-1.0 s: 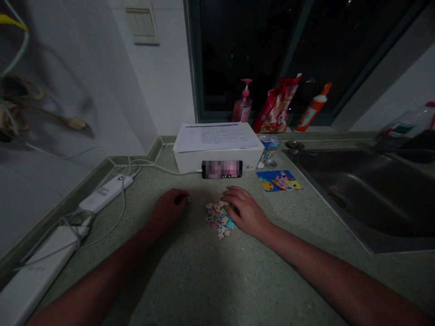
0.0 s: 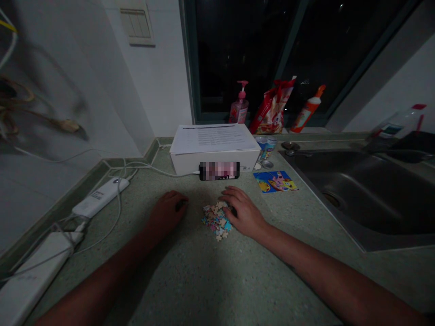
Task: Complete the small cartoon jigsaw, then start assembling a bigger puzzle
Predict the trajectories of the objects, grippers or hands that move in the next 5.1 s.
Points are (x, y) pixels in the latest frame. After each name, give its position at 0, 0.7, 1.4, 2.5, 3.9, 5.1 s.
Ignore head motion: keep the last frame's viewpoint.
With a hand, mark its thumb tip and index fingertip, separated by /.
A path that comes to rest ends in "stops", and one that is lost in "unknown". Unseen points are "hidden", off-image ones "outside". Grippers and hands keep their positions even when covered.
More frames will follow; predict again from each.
small blue jigsaw piece: hidden hidden (210, 224) hidden (176, 206) (180, 206)
left hand: (184, 203)/(187, 202) (190, 209)/(197, 203) (213, 229)/(214, 227) (184, 202)/(183, 203) (175, 210)/(179, 204) (188, 207)/(189, 202)
right hand: (225, 208)/(219, 200) (224, 209)/(219, 207) (218, 229)/(208, 225) (229, 209)/(221, 205) (229, 208)/(222, 206) (224, 208)/(216, 205)

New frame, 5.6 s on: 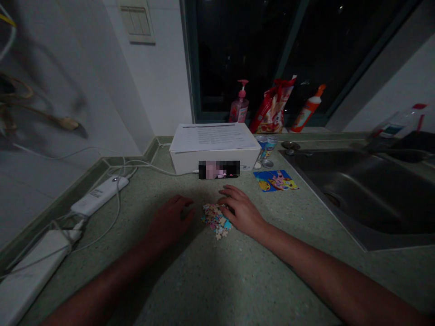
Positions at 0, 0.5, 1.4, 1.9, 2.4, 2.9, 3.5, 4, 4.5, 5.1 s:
small pinkish patterned jigsaw piece: hidden (216, 214) (206, 214) (189, 196) (181, 192) stops
small multicolored jigsaw piece: hidden hidden hidden hidden hidden hidden hidden (231, 203) (235, 194) (218, 217)
left hand: (191, 209)/(193, 205) (204, 221)/(208, 218) (203, 214)/(204, 212) (186, 199)/(187, 196) (181, 194)/(179, 192) (180, 195)/(180, 193) (176, 193)/(177, 190) (177, 193)/(178, 190) (180, 195)/(182, 191) (215, 234)/(220, 217)
right hand: (222, 207)/(218, 206) (219, 212)/(214, 212) (224, 207)/(218, 202) (237, 200)/(233, 194) (237, 201)/(233, 194) (237, 201)/(233, 195) (240, 205)/(229, 201) (234, 205)/(230, 201) (240, 194)/(237, 197) (220, 218)/(221, 225)

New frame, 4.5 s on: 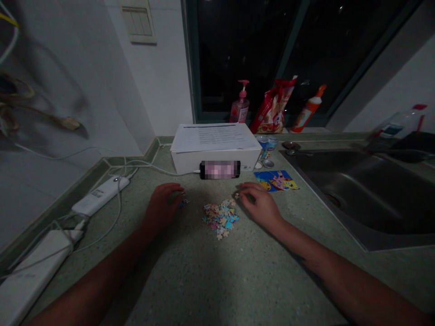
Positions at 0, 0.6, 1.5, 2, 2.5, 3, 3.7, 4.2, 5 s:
small multicolored jigsaw piece: (236, 195) (219, 218) (208, 217) (198, 203) (193, 199) stops
left hand: (181, 195)/(183, 191) (216, 234)/(221, 217) (208, 221)/(208, 212) (195, 207)/(196, 201) (191, 201)/(191, 196) (192, 199)/(193, 194) (192, 198)/(192, 192) (190, 201)/(193, 194) (194, 207)/(200, 202)
right hand: (241, 195)/(238, 197) (222, 218)/(223, 226) (230, 209)/(226, 210) (240, 201)/(232, 199) (235, 204)/(229, 197) (236, 204)/(231, 198) (235, 204)/(231, 199) (237, 204)/(233, 200) (235, 202)/(235, 203)

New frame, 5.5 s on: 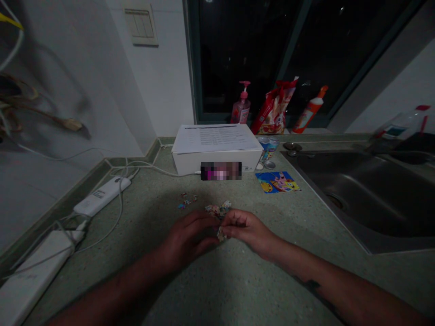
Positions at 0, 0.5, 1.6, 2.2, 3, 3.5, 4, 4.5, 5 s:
blue jigsaw piece with pale markings: (220, 226) (219, 235) (218, 235) (213, 223) (195, 205) stops
left hand: (216, 238)/(219, 226) (220, 244)/(222, 229) (216, 243)/(222, 230) (212, 227)/(212, 220) (192, 206)/(194, 200) (191, 206)/(194, 201) (190, 204)/(192, 198) (192, 205)/(196, 200) (211, 227)/(215, 219)
right hand: (220, 231)/(224, 229) (219, 237)/(220, 231) (218, 238)/(223, 238) (222, 223)/(221, 226) (239, 204)/(234, 196) (239, 205)/(233, 197) (234, 222)/(227, 221) (230, 224)/(223, 223) (226, 222)/(223, 223)

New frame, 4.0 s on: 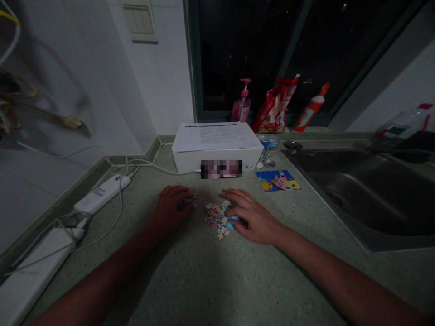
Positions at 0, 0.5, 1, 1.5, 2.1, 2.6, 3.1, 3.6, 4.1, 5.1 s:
small teal jigsaw piece: hidden hidden (221, 221) (217, 231) (204, 213) (187, 194) (175, 195) stops
left hand: (190, 203)/(192, 197) (191, 204)/(196, 199) (211, 225)/(215, 217) (214, 232)/(221, 225) (203, 213)/(204, 208) (185, 197)/(185, 191) (175, 197)/(175, 193) (175, 198)/(175, 196) (173, 198)/(175, 195) (199, 214)/(205, 209)
right hand: (234, 220)/(226, 219) (229, 222)/(223, 221) (226, 220)/(223, 221) (219, 228)/(219, 229) (235, 205)/(231, 203) (238, 203)/(234, 200) (238, 204)/(234, 201) (238, 209)/(233, 209) (232, 227)/(228, 221) (230, 226)/(230, 226)

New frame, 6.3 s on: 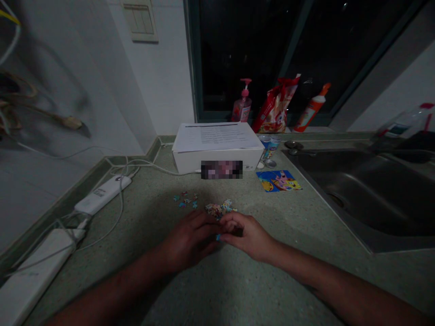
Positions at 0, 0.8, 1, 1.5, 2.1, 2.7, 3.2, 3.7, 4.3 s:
bright blue jigsaw piece: (219, 237) (209, 217) (207, 215) (193, 211) (188, 210) (187, 208) (187, 208) (187, 209) hidden
left hand: (218, 241)/(224, 232) (208, 221)/(207, 214) (204, 218)/(204, 211) (189, 213)/(191, 207) (186, 213)/(188, 208) (185, 211)/(187, 205) (184, 212)/(186, 206) (184, 211)/(186, 207) (187, 203)/(190, 201)
right hand: (219, 240)/(218, 227) (239, 205)/(235, 205) (241, 203)/(236, 203) (236, 220)/(232, 221) (238, 211)/(233, 212) (241, 204)/(237, 205) (241, 205)/(237, 205) (242, 211)/(234, 208) (249, 218)/(234, 219)

